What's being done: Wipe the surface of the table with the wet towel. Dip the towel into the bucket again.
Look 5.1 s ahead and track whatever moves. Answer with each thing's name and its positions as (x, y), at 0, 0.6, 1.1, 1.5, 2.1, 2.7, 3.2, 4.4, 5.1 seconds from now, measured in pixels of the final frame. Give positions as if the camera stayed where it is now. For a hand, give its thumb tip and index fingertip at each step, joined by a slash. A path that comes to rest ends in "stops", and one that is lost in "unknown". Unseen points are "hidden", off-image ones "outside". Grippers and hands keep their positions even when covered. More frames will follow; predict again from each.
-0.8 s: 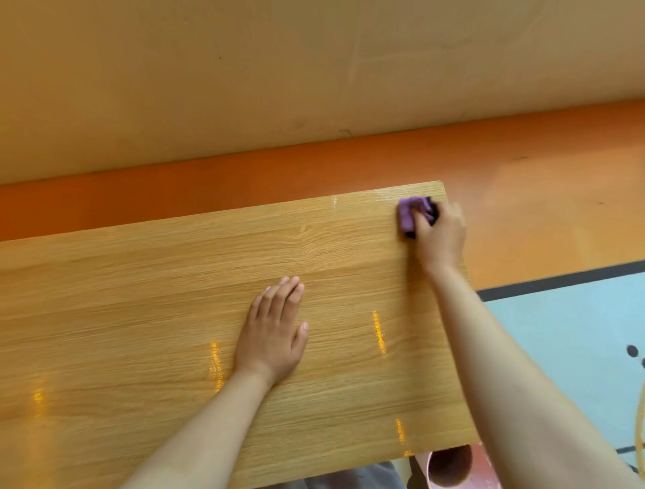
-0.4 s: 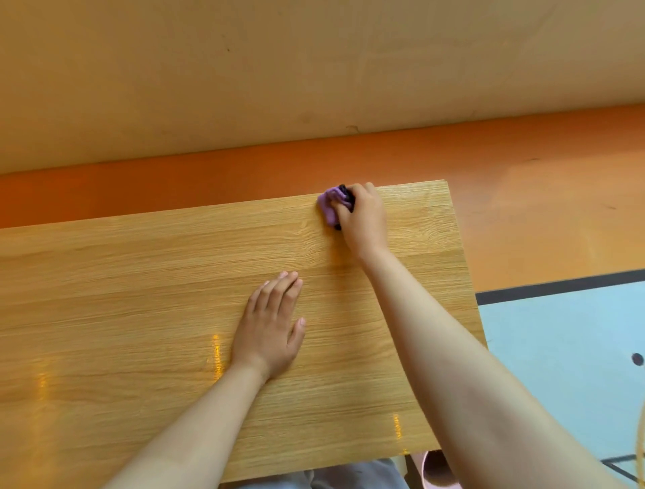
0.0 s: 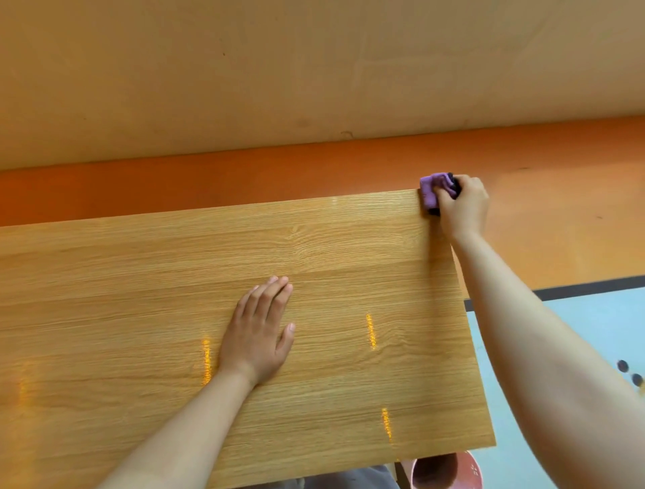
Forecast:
purple towel with black trim: (437, 192) (453, 253) (491, 420) (449, 458) (262, 385) (153, 439) (344, 449) outside outside
left hand: (291, 323)/(286, 287) (292, 323)/(286, 288) (291, 325)/(288, 288) (291, 326)/(289, 289) (152, 425)/(147, 389) (143, 439)/(138, 398) (189, 466)/(200, 418) outside outside
right hand: (441, 187)/(444, 183) (455, 247)/(460, 251) (494, 415)/(501, 427) (455, 451)/(458, 463) (263, 384)/(269, 377) (157, 431)/(170, 414) (345, 441)/(349, 443) outside outside

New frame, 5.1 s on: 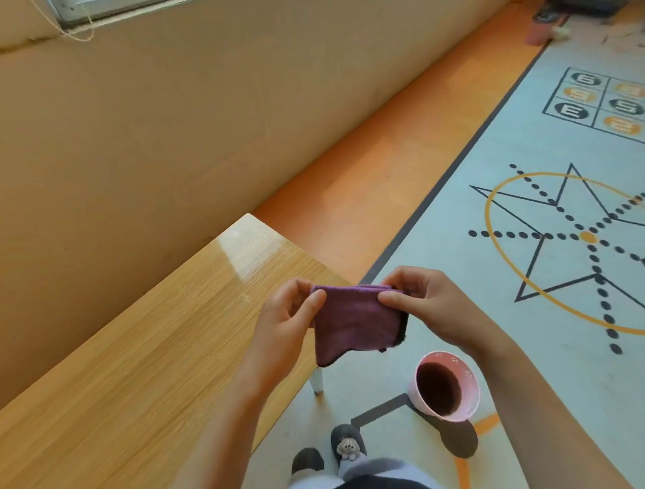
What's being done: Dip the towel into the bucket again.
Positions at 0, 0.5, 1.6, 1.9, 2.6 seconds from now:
purple towel with black trim: (358, 322) (385, 336) (481, 361) (452, 372) (418, 370)
left hand: (322, 286)/(328, 296) (383, 316)/(398, 325) (478, 365)/(472, 350) (437, 372)/(438, 363) (413, 363)/(412, 367)
right hand: (377, 293)/(378, 296) (388, 326)/(380, 312) (495, 371)/(494, 359) (461, 383)/(465, 374) (422, 374)/(423, 368)

